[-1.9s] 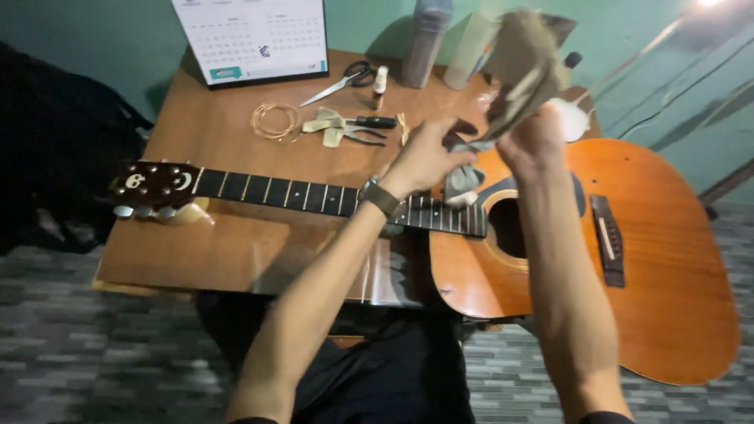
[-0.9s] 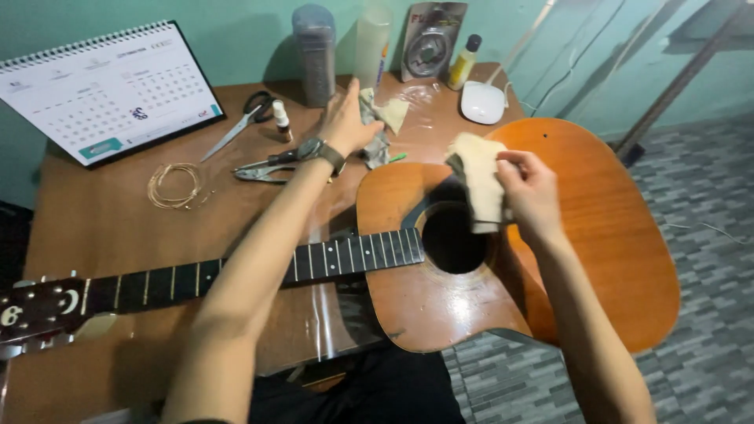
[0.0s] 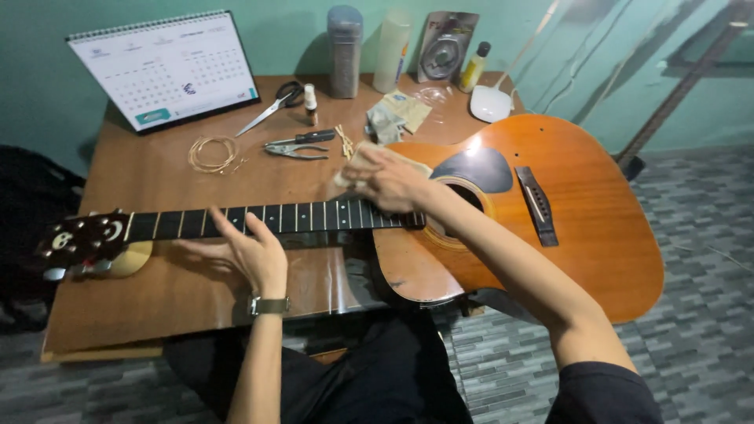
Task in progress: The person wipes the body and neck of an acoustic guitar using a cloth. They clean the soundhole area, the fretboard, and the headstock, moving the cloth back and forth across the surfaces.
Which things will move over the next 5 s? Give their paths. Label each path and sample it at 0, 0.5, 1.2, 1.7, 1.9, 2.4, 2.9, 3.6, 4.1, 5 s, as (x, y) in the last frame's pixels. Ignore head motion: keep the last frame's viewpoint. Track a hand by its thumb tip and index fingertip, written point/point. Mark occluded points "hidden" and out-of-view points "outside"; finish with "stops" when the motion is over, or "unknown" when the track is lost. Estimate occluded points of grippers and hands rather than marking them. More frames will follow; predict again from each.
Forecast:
folded cream wiping cloth: (368, 167) (383, 232) (389, 193) (406, 169) (465, 151) (467, 153) (476, 178) (479, 161) (536, 202) (571, 224)
left hand: (249, 213)/(207, 208) (246, 215)/(194, 239) (257, 210)/(193, 227) (361, 216)/(333, 184) (363, 214)/(343, 182) (373, 217)/(353, 189) (373, 220)/(350, 196) stops
right hand: (359, 185)/(355, 177) (399, 208)/(384, 174) (390, 203)/(381, 177) (410, 160)/(416, 149) (470, 144)/(477, 121) (472, 163)/(468, 145) (481, 194)/(483, 167) (485, 171)/(495, 150) (542, 218)/(536, 190) (583, 236)/(571, 205)

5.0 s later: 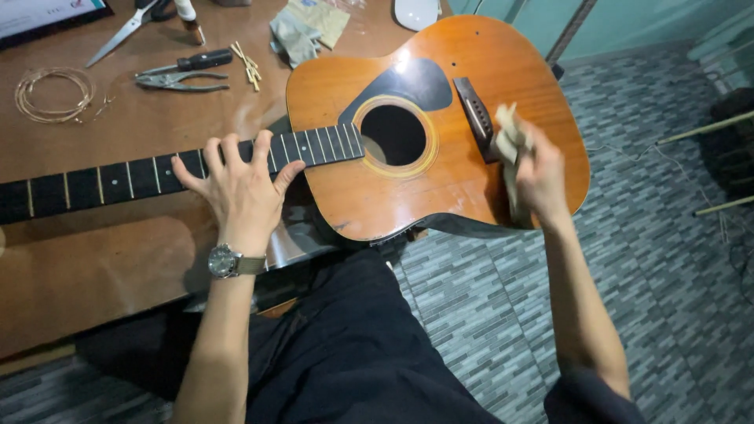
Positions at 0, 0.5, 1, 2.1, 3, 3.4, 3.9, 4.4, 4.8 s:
folded cream wiping cloth: (509, 141) (468, 111) (595, 189) (376, 174) (474, 20) (379, 42) (361, 57) (445, 105) (411, 35)
right hand: (521, 152)/(509, 121) (486, 135)/(466, 105) (582, 190)/(588, 170) (373, 212)/(376, 180) (474, 39)/(474, 33) (376, 50)/(372, 55) (366, 71)/(356, 57) (443, 148)/(450, 106) (411, 52)/(415, 36)

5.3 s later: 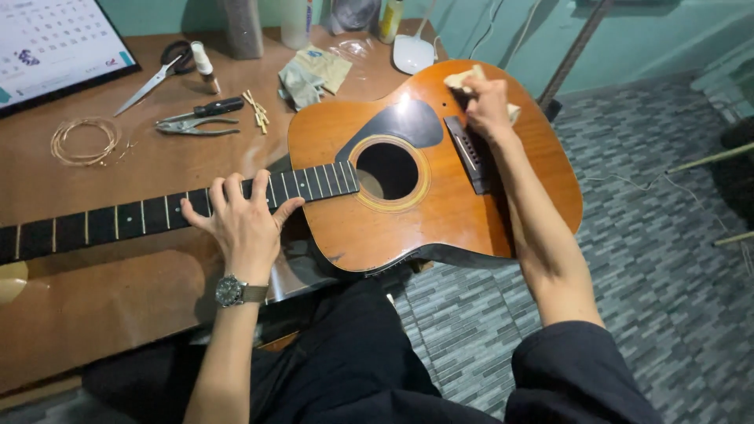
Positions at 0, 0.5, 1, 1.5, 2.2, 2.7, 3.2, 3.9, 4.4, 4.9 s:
folded cream wiping cloth: (468, 82) (470, 137) (463, 125) (501, 188) (489, 158) (444, 78) (485, 57) (499, 184) (453, 93) (428, 161)
right hand: (483, 101)/(466, 81) (491, 156)/(470, 143) (482, 141)/(466, 129) (520, 207)/(502, 196) (491, 180)/(478, 165) (449, 97)/(433, 82) (488, 69)/(476, 61) (507, 211)/(493, 184) (471, 107)/(453, 96) (432, 185)/(430, 178)

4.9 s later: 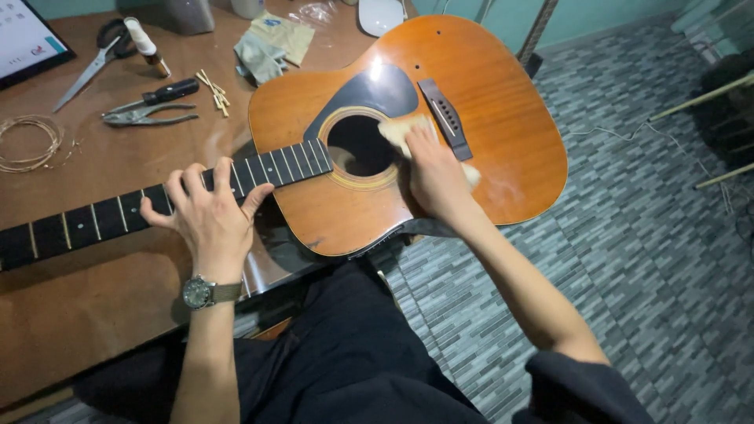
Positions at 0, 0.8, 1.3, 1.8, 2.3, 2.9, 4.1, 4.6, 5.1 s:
folded cream wiping cloth: (406, 133) (324, 218) (484, 189) (442, 177) (417, 186) (411, 166) (438, 77) (451, 60) (434, 50)
right hand: (412, 158)/(409, 150) (356, 233)/(338, 209) (475, 220)/(486, 186) (449, 220)/(441, 183) (433, 213)/(419, 183) (424, 191)/(414, 162) (472, 92)/(444, 80) (468, 67)/(447, 55) (445, 47)/(434, 51)

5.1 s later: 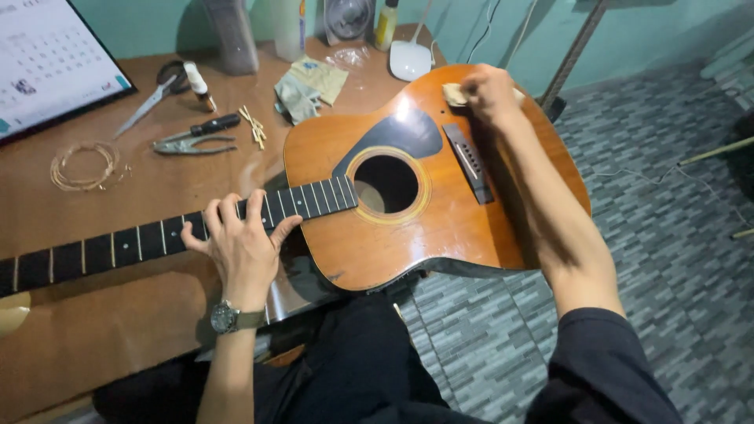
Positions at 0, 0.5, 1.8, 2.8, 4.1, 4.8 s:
folded cream wiping cloth: (459, 94) (430, 97) (502, 176) (454, 105) (479, 118) (458, 93)
right hand: (471, 92)/(460, 95) (437, 103)/(427, 105) (509, 184)/(504, 176) (468, 111)/(464, 110) (479, 147)/(469, 133) (457, 112)/(443, 94)

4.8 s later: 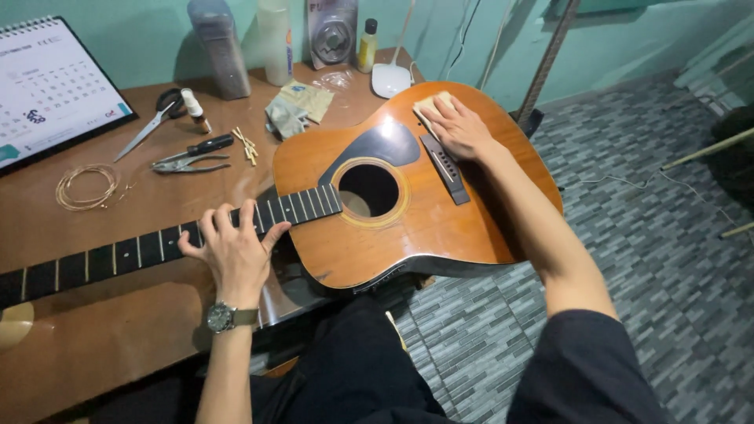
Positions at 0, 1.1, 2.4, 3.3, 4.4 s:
folded cream wiping cloth: (432, 108) (450, 124) (489, 195) (427, 96) (352, 103)
right hand: (432, 125)/(419, 109) (450, 140)/(439, 123) (479, 208)/(479, 193) (423, 116)/(417, 98) (327, 120)/(337, 103)

